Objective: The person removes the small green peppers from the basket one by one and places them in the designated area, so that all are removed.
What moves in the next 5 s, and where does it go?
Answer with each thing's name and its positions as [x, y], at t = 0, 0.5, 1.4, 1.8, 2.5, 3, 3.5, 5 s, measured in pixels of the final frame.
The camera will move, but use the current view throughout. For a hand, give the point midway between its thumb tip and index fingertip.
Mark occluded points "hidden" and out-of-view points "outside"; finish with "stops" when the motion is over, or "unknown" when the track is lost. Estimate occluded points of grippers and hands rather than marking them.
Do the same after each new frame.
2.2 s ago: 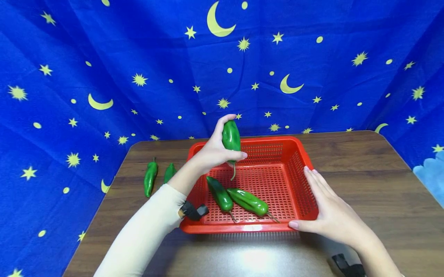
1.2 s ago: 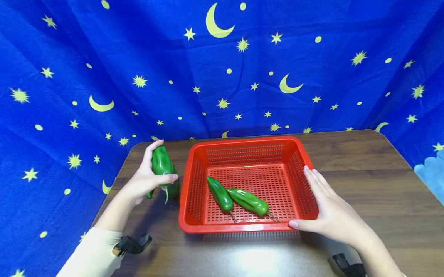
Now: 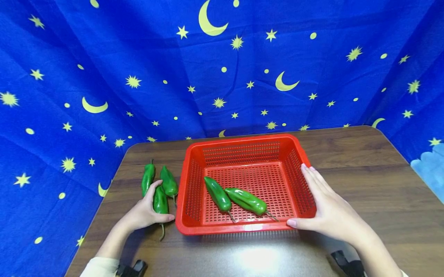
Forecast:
left hand: [165, 197] [166, 198] [155, 197] [155, 173] [228, 159] [246, 167] [256, 194] [250, 195]

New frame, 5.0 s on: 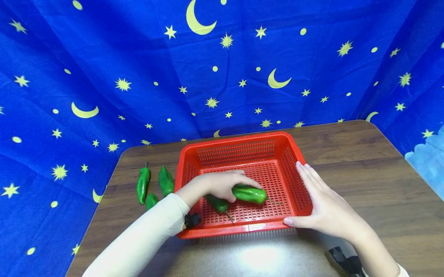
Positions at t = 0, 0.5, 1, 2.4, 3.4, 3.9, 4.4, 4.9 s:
light green pepper: [248, 194] [238, 176] [207, 173] [135, 209] [131, 215] [135, 218] [138, 219] [137, 215]
left hand: [246, 195] [235, 178] [206, 174] [137, 208] [138, 212] [144, 217] [145, 218] [134, 211]

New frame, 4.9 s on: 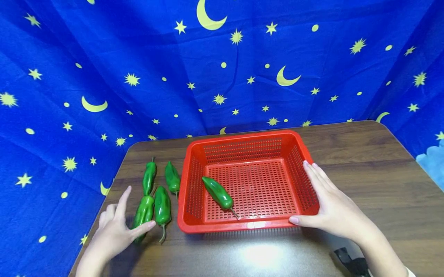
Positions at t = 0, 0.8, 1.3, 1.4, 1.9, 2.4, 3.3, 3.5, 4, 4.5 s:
dark green pointed pepper: [219, 193] [219, 193] [219, 193] [219, 193] [219, 193] [227, 190] [227, 175] [223, 171] [201, 169] [174, 170]
left hand: [140, 205] [208, 164] [222, 169] [223, 171] [223, 179] [229, 185] [230, 171] [225, 167] [204, 162] [176, 162]

